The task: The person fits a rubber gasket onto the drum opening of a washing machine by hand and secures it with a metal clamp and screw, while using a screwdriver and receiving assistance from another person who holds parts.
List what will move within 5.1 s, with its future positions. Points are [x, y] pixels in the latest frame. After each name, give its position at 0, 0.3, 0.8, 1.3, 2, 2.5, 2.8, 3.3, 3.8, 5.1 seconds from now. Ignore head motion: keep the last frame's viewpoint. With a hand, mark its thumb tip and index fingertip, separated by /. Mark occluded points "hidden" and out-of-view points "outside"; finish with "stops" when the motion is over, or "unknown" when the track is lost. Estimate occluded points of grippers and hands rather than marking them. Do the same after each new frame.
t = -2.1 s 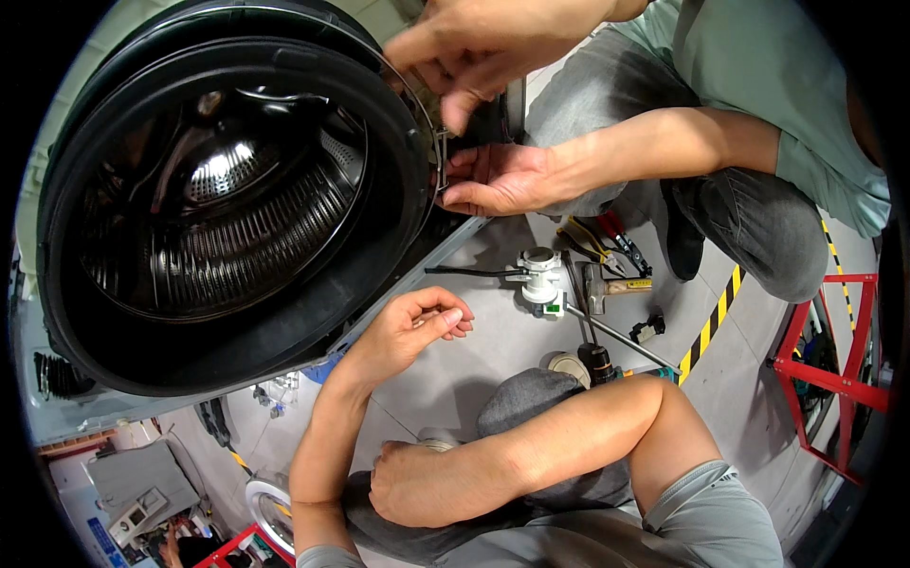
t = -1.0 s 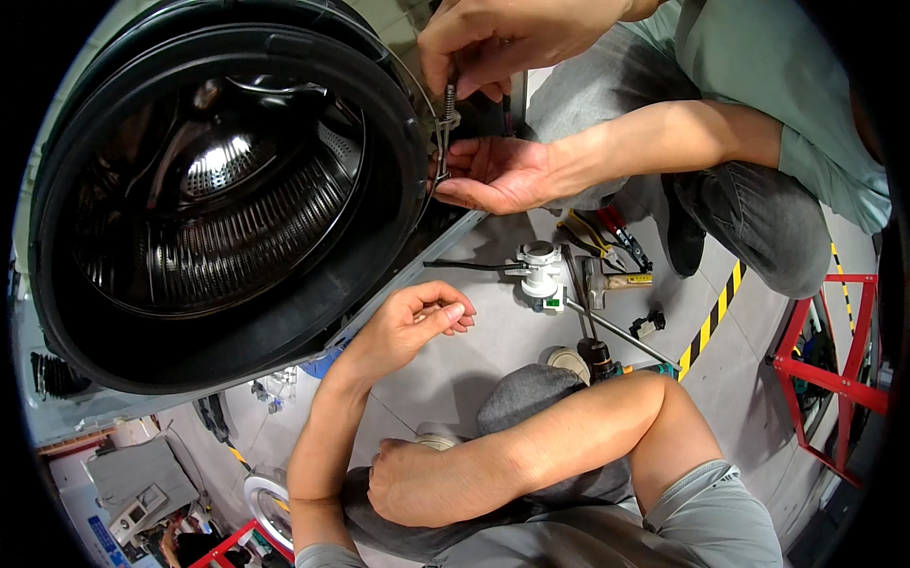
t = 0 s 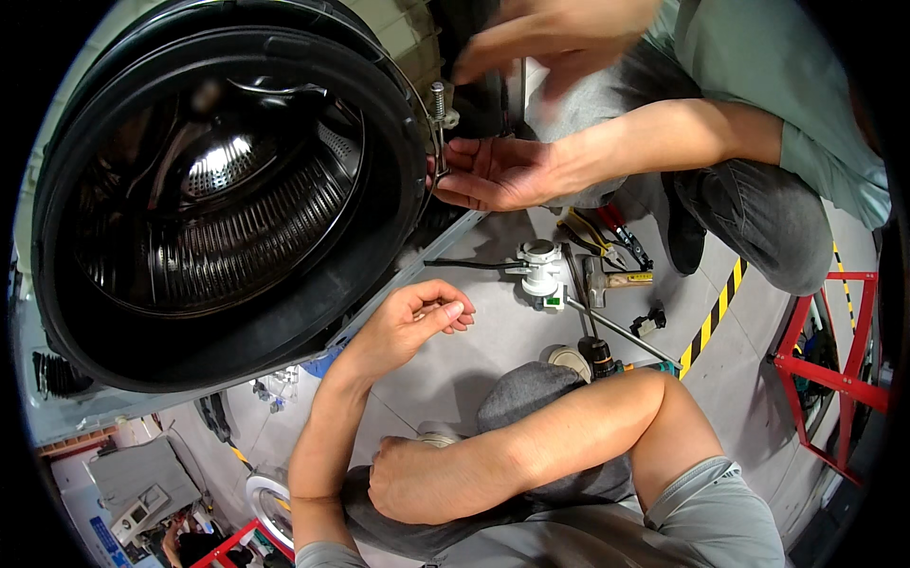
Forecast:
right hand: [418, 500]/[414, 490] [418, 499]/[419, 490] [407, 492]/[400, 484] [407, 488]/[399, 480] [409, 495]/[410, 488] [386, 523]/[384, 516] [383, 530]/[381, 523] [399, 514]/[399, 505] [405, 506]/[401, 490] [417, 414]/[417, 414]

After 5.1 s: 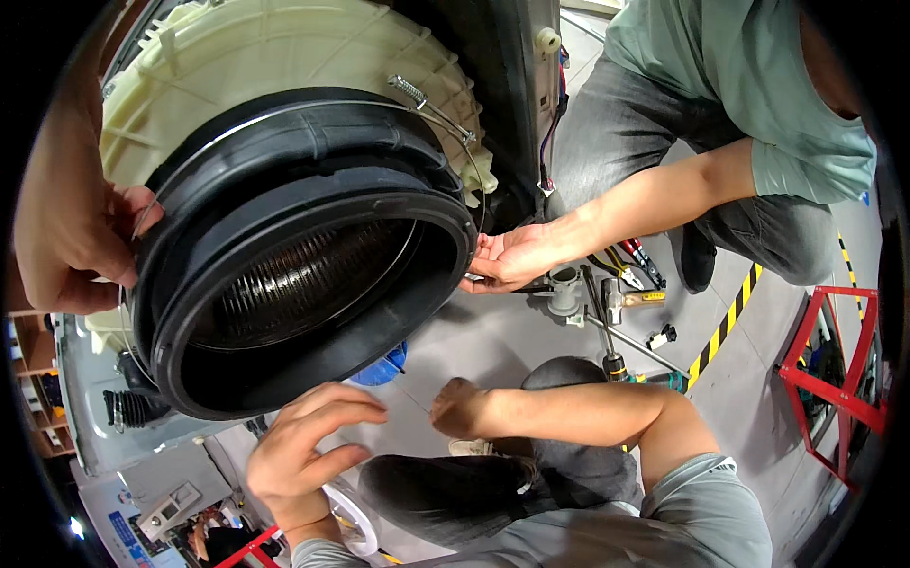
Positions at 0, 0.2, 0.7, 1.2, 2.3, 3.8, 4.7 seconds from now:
left hand: [375, 460]/[377, 418] [255, 519]/[247, 469] [79, 391]/[54, 367] [79, 379]/[57, 370] [83, 390]/[77, 390] stops
right hand: [457, 418]/[457, 418] [460, 401]/[457, 401] [443, 411]/[438, 407] [454, 414]/[466, 396] [473, 381]/[469, 371] [454, 385]/[467, 368] [449, 387]/[462, 369]

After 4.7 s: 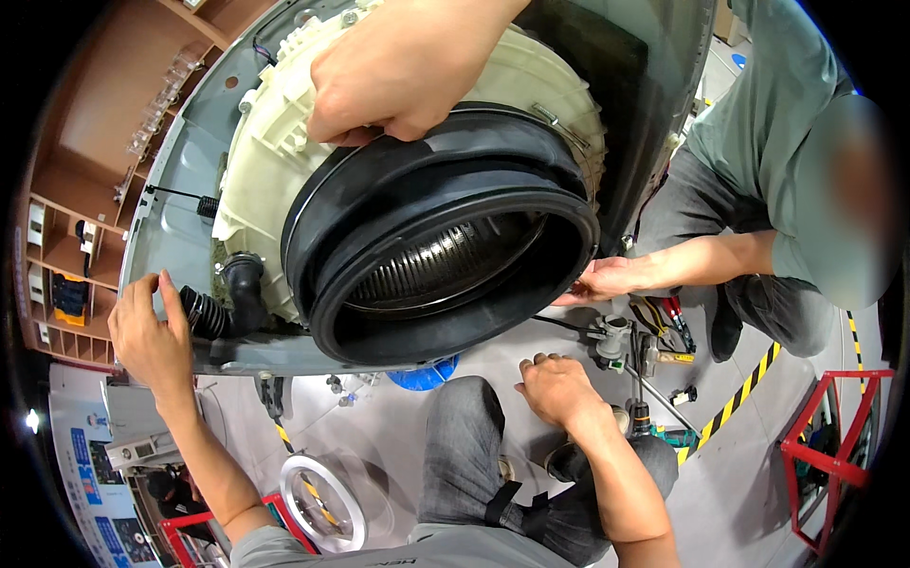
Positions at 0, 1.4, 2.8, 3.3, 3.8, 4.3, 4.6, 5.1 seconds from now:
left hand: [160, 278]/[153, 279] [185, 282]/[181, 265] [371, 247]/[334, 184] [366, 246]/[342, 187] [362, 251]/[343, 187] [362, 262]/[341, 191] [355, 264]/[337, 192] [357, 270]/[329, 201]

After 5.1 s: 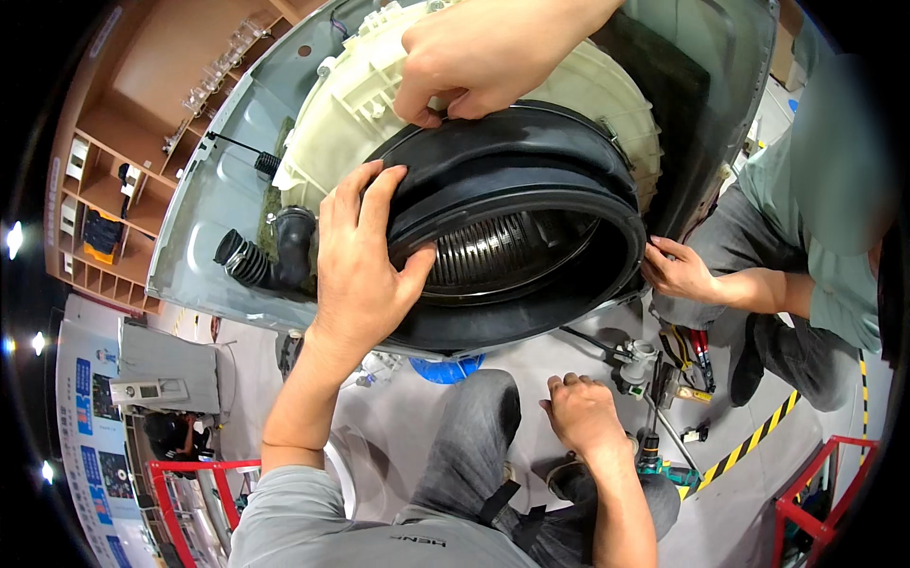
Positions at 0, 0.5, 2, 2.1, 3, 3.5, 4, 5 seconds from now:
left hand: [414, 242]/[401, 170] [407, 242]/[381, 173] [340, 234]/[294, 207] [344, 234]/[297, 205] [345, 258]/[304, 232] [364, 296]/[343, 267] [368, 293]/[354, 273] [409, 331]/[389, 311]
right hand: [547, 403]/[561, 393] [548, 403]/[563, 394] [671, 514]/[682, 506] [687, 523]/[693, 519] [613, 526]/[617, 528] [711, 413]/[707, 391] [768, 389]/[746, 381] [648, 389]/[649, 378]

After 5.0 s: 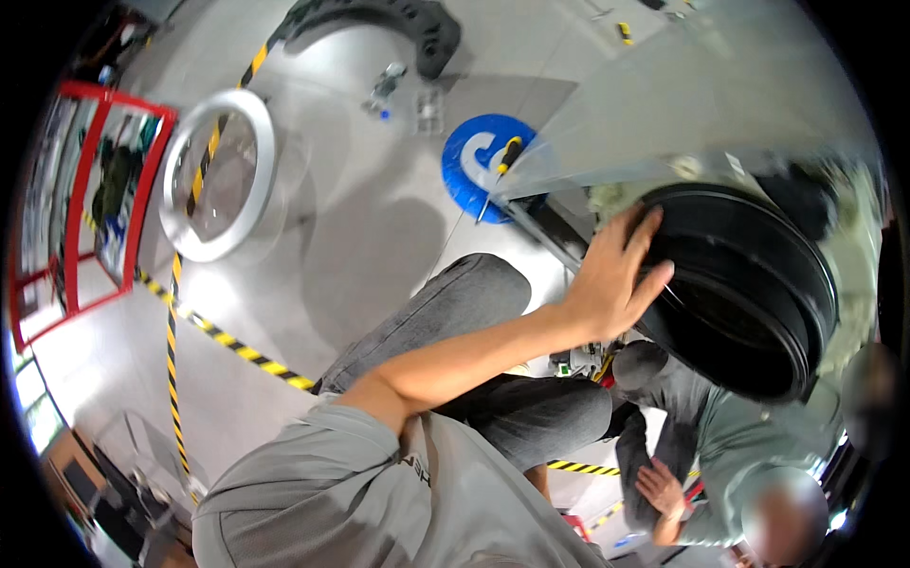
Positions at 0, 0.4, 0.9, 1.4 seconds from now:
left hand: [665, 272]/[656, 215] [455, 206]/[447, 204] [472, 220]/[472, 211] [437, 215]/[433, 208]
right hand: [640, 426]/[639, 415] [540, 385]/[541, 385] [522, 317]/[524, 311] [531, 337]/[539, 331]

